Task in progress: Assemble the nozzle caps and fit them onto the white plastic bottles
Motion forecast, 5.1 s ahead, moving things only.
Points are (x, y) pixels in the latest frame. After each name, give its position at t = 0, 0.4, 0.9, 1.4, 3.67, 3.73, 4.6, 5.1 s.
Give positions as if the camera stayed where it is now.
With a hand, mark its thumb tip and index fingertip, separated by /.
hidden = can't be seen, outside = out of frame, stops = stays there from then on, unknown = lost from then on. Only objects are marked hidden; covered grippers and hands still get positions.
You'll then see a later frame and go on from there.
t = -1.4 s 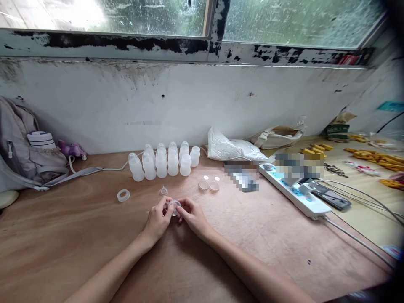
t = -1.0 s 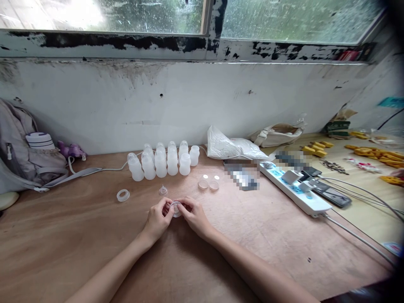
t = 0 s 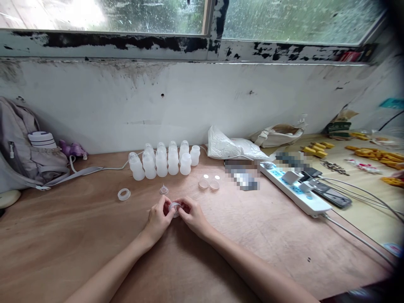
white collar with clear nozzle: (175, 209) (175, 207) (176, 211) (171, 210) (170, 200) (169, 200) (162, 196) (163, 196)
white plastic bottle: (185, 165) (185, 165) (185, 165) (185, 165) (183, 174) (182, 180) (184, 195) (183, 195)
left hand: (173, 207)/(172, 208) (175, 208)/(172, 204) (175, 206)/(173, 207) (173, 207)/(172, 206) (168, 198)/(168, 196) (167, 196)/(168, 195) (163, 193)/(164, 192) (164, 194)/(165, 193)
right hand: (178, 207)/(173, 204) (177, 208)/(175, 204) (179, 205)/(179, 210) (177, 206)/(172, 205) (180, 182)/(186, 174) (182, 188)/(187, 178) (191, 203)/(194, 187) (194, 198)/(194, 183)

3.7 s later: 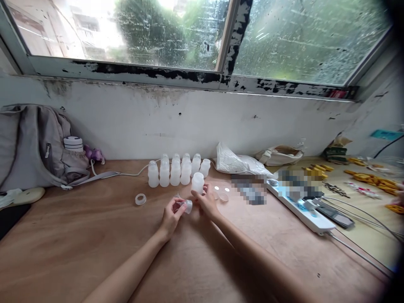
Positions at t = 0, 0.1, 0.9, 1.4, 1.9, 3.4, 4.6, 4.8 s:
white collar with clear nozzle: (187, 206) (186, 206) (179, 202) (180, 202) (186, 206) (186, 209) (189, 213) (192, 221)
white plastic bottle: (198, 183) (197, 188) (200, 203) (200, 202) (205, 207) (205, 209) (207, 213) (210, 218)
left hand: (186, 204)/(185, 202) (185, 203)/(184, 201) (181, 199)/(181, 199) (182, 200)/(181, 200) (187, 204)/(186, 204) (193, 212)/(190, 203) (193, 210)/(193, 210) (201, 230)/(199, 225)
right hand: (195, 191)/(199, 184) (197, 196)/(201, 188) (206, 210)/(208, 196) (210, 206)/(208, 192) unknown

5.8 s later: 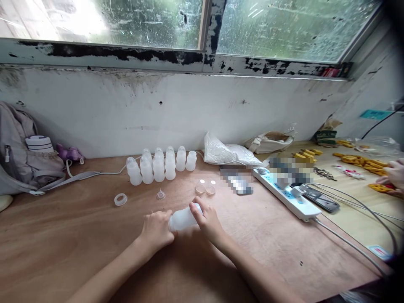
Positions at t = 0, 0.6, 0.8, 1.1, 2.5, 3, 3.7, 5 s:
white collar with clear nozzle: (170, 223) (169, 187) (174, 188) (175, 191) (187, 206) (187, 207) (191, 221) (190, 223)
white plastic bottle: (186, 218) (176, 203) (170, 208) (168, 209) (171, 220) (170, 221) (172, 226) (173, 220)
clear dome cap: (200, 188) (200, 188) (200, 188) (200, 188) (193, 204) (191, 205) (200, 220) (198, 224)
left hand: (170, 228)/(171, 221) (176, 206)/(180, 200) (171, 202)/(177, 200) (167, 201)/(173, 202) (173, 210)/(179, 211) (174, 211)/(179, 212) (174, 209)/(180, 215) (167, 206)/(172, 213)
right hand: (190, 203)/(193, 212) (180, 214)/(180, 201) (190, 202)/(186, 197) (204, 192)/(204, 179) (196, 196)/(196, 198) (194, 198)/(197, 200) (193, 199)/(185, 214) (193, 200)/(189, 213)

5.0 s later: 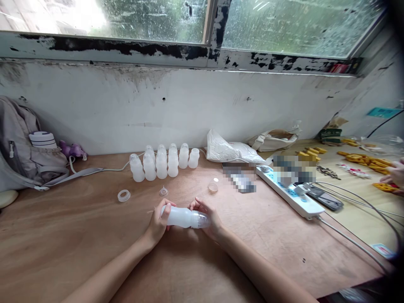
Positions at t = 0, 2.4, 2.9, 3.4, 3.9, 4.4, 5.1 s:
white collar with clear nozzle: (195, 220) (190, 187) (187, 161) (184, 155) stops
white plastic bottle: (177, 216) (188, 200) (186, 171) (184, 165) stops
clear dome cap: (203, 221) (190, 184) (187, 158) (184, 152) stops
white collar ring: (124, 196) (124, 196) (124, 196) (124, 196) (124, 195) (164, 182) (167, 184)
clear silicone nozzle: (163, 191) (163, 191) (163, 191) (163, 191) (164, 192) (177, 183) (174, 186)
right hand: (197, 197)/(193, 210) (185, 207)/(189, 195) (184, 180)/(189, 170) (184, 174)/(188, 166) (166, 196)/(164, 189) (179, 182)/(175, 182) (177, 188)/(174, 181)

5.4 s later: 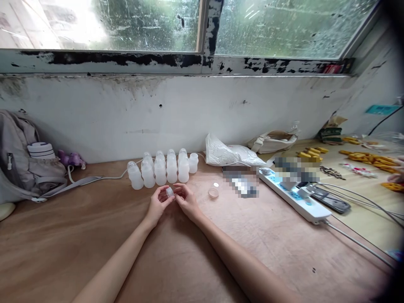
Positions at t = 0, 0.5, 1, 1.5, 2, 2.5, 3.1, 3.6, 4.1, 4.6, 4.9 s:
white collar ring: (169, 192) (171, 192) (173, 193) (172, 197) stops
left hand: (174, 196)/(169, 187) (175, 197)/(171, 186) (176, 198)/(173, 188) (172, 194)/(173, 193) (171, 196)/(170, 197) stops
right hand: (177, 195)/(174, 186) (178, 193)/(177, 186) (178, 189)/(175, 188) (175, 194)/(171, 192) stops

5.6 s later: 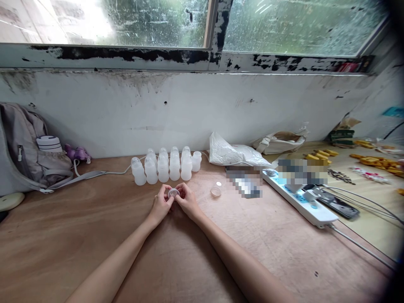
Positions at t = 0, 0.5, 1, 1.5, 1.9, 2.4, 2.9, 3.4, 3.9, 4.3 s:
white plastic bottle: (196, 162) (196, 162) (196, 162) (196, 160) (194, 171) (191, 190) (189, 198) (191, 201) (191, 200) (190, 193)
clear silicone nozzle: (173, 194) (174, 195) (172, 198) (170, 196) (171, 196) (164, 189) (168, 193) stops
left hand: (175, 196)/(173, 191) (175, 193)/(173, 193) (175, 191)/(172, 187) (176, 197)/(177, 193) (178, 197)/(178, 193) (166, 185)/(168, 186) (172, 189)/(173, 188) stops
right hand: (177, 194)/(176, 192) (177, 193)/(177, 194) (180, 196)/(175, 194) (197, 165)/(201, 155) unknown

